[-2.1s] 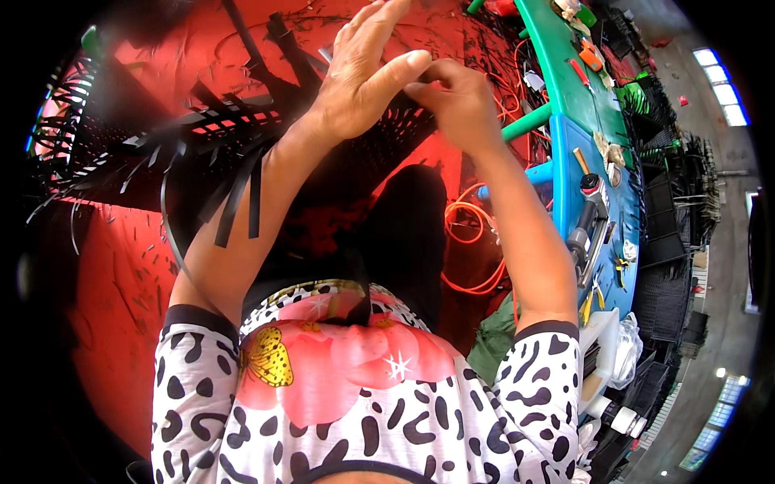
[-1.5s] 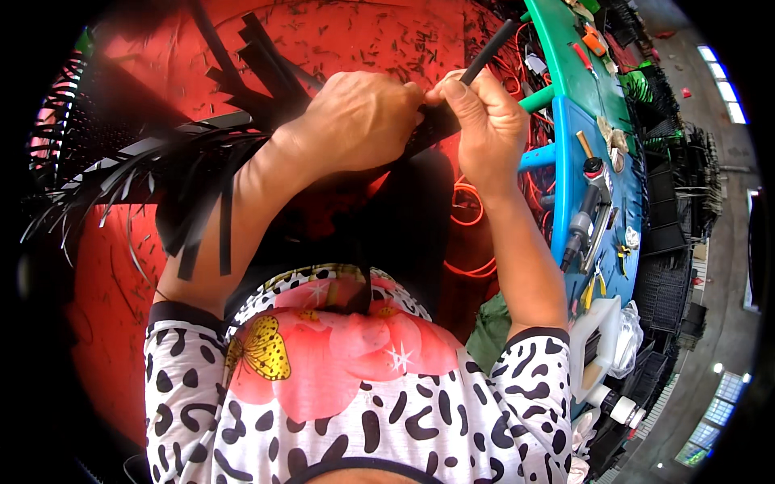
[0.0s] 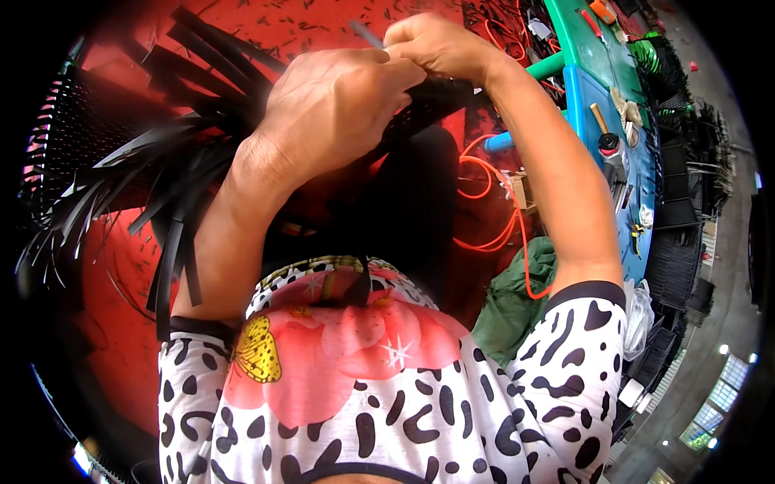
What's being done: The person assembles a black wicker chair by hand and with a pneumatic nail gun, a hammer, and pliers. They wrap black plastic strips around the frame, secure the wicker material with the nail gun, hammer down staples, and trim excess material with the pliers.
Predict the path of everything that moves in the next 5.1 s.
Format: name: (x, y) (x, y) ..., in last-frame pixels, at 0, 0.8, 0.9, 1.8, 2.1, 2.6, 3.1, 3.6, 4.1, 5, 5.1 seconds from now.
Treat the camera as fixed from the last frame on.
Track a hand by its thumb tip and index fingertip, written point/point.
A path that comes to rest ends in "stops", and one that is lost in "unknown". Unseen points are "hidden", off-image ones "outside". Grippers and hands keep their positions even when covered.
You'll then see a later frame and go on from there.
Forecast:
black wicker chair: (224, 151) (209, 146) (208, 145) (212, 126) (214, 123) (220, 121) (209, 138) (203, 150) (211, 157) (223, 148) (225, 146)
left hand: (389, 97)/(405, 70) (380, 93)/(411, 68) (381, 93)/(412, 68) (355, 119)/(409, 75) (360, 115)/(413, 75) (364, 109)/(413, 73) (376, 103)/(415, 67) (394, 101)/(415, 66) (404, 105)/(388, 83) (401, 99)/(388, 79) (395, 99)/(384, 78)
right hand: (381, 58)/(394, 67) (397, 50)/(387, 58) (395, 55)/(385, 64) (390, 86)/(366, 73) (394, 92)/(354, 74) (409, 96)/(355, 71) (439, 89)/(453, 53) (461, 69)/(478, 66) (470, 56)/(484, 69) (422, 123)/(387, 74) (417, 123)/(384, 77)

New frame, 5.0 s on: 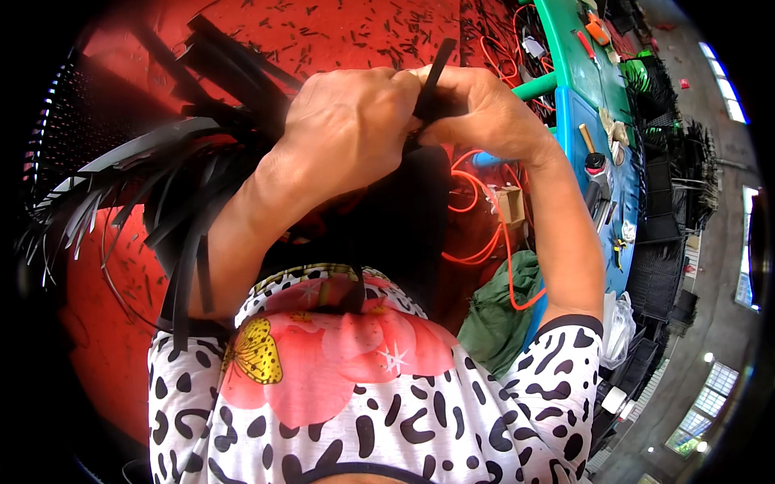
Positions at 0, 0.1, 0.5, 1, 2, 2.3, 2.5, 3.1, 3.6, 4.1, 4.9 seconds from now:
black wicker chair: (230, 151) (232, 150) (233, 152) (233, 151) (221, 145) (222, 145) (221, 147) (221, 152) (221, 149) (213, 145) (208, 149)
left hand: (403, 116)/(392, 96) (397, 116)/(389, 95) (390, 118)/(386, 101) (388, 113)/(385, 95) (395, 99)/(388, 80) (394, 104)/(386, 85) (396, 105)/(391, 86) (399, 109)/(400, 86) (392, 102)/(399, 84) (383, 100)/(389, 82) (374, 98)/(391, 80)
right hand: (422, 140)/(391, 92) (417, 140)/(388, 94) (405, 134)/(409, 110) (418, 107)/(408, 106) (408, 84)/(412, 79) (406, 78)/(414, 79) (410, 78)/(397, 70) (402, 80)/(402, 88) (425, 64)/(418, 42) (428, 62)/(422, 55) (400, 107)/(421, 61)

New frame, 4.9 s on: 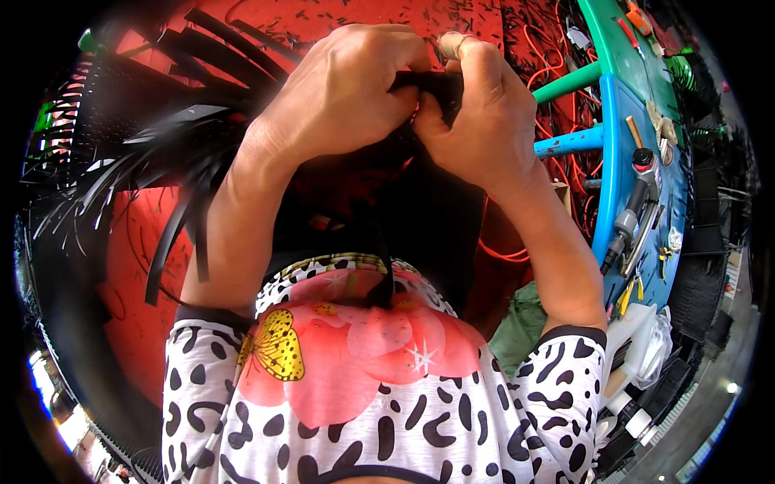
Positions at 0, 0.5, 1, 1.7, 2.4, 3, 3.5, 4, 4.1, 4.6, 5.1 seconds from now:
black wicker chair: (224, 139) (314, 176) (233, 144) (245, 159) (251, 157) (242, 151) (313, 145) (293, 150) (287, 166) (206, 151) (207, 145)
gray pneumatic nail gun: (637, 196) (637, 196) (630, 207) (604, 164) (522, 157) (625, 208) (627, 200) stops
left hand: (396, 82)/(413, 62) (383, 84)/(386, 68) (384, 96)/(389, 75) (398, 93)/(412, 76) (402, 97)/(427, 82) (403, 86)/(413, 71) (377, 77)/(375, 73) (329, 74)/(345, 42) (343, 75)/(361, 38) (364, 85)/(397, 21) (366, 87)/(387, 25)
right hand: (426, 91)/(443, 41) (538, 106)/(572, 81) (619, 189)/(629, 201) (580, 280)/(586, 258) (531, 292)/(541, 265) (632, 251)/(624, 227) (611, 190)/(638, 187) (614, 272)/(639, 257) (614, 281)/(631, 270) (636, 271)/(644, 273) (627, 266)/(636, 268)

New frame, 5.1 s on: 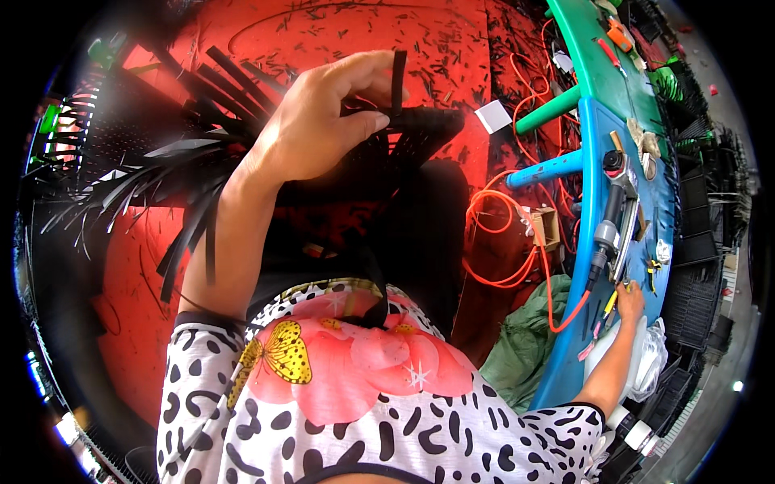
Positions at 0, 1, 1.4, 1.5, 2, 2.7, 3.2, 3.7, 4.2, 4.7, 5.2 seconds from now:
black wicker chair: (224, 157) (267, 197) (266, 200) (262, 202) (276, 188) (310, 181) (310, 177) (317, 155) (230, 151) (214, 186) (222, 171)
wooden-handled hammer: (627, 175) (627, 175) (627, 175) (627, 175) (627, 175) (627, 175) (634, 191) (633, 178) (677, 260) (457, 261) (502, 253)
left hand: (373, 113)/(393, 57) (375, 294)/(380, 280) (372, 301)/(371, 290) (371, 302)/(368, 292) (380, 288)/(385, 267) (328, 96)/(336, 80) (323, 93)/(331, 80) (310, 109)/(320, 97) (359, 105)/(358, 88) (391, 102)/(388, 89) (396, 62)/(381, 74)
right hand: (620, 281)/(629, 282) (627, 293)/(637, 291) (627, 294)/(636, 292) (627, 294)/(635, 292) (633, 303)/(641, 299) (629, 257)/(644, 255) (642, 219)/(648, 218) (640, 215)/(645, 209) (630, 187)/(631, 181) (470, 247)/(458, 226) (493, 251)/(496, 228)

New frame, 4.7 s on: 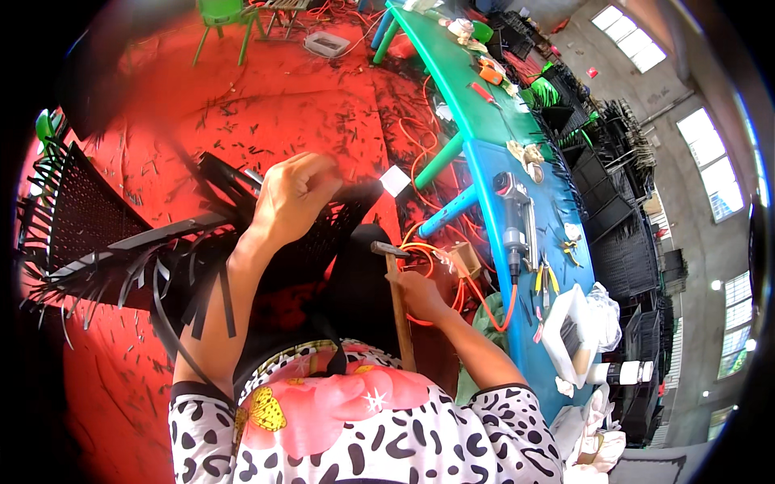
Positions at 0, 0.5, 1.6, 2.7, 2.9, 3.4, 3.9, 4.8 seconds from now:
black wicker chair: (206, 254) (204, 246) (264, 258) (265, 249) (215, 236) (204, 244) (207, 243) (211, 244)
wooden-handled hammer: (397, 296) (411, 272) (476, 223) (535, 254) stops
yellow-handled cutting pliers: (570, 249) (570, 249) (570, 249) (570, 249) (569, 226) (385, 183) (382, 184) (565, 246)
left hand: (331, 178)/(326, 170) (328, 150)/(318, 160) (327, 147)/(314, 157) (308, 153)/(299, 157) (325, 152)/(311, 167) (329, 159)/(315, 171) (334, 163)/(322, 172) (337, 222)/(320, 216)
right hand: (403, 283)/(389, 269) (422, 273)/(419, 256) (476, 210)/(484, 177) (551, 263)/(560, 266) (556, 223)/(567, 213) (393, 201)/(394, 169) (395, 194)/(392, 166) (555, 247)/(569, 246)

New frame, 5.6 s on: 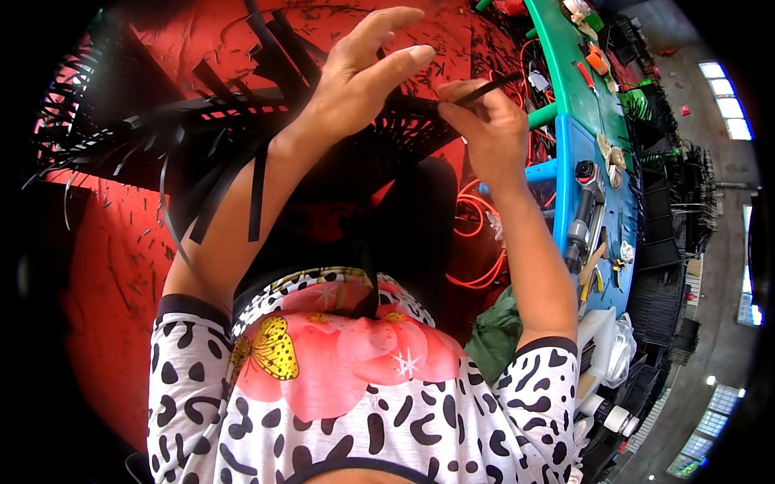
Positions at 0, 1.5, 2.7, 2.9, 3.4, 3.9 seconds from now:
black wicker chair: (236, 139) (268, 147) (220, 147) (203, 153) (204, 150) (231, 152)
left hand: (432, 65)/(426, 17) (423, 131)/(407, 114) (399, 138)/(418, 123) (395, 141)/(413, 125) (401, 141)/(425, 115) (390, 148)/(422, 116)
right hand: (439, 99)/(445, 92) (405, 74)/(429, 90) (419, 104)/(414, 94) (419, 106)/(410, 99) (423, 101)/(403, 95) (410, 119)/(397, 109)

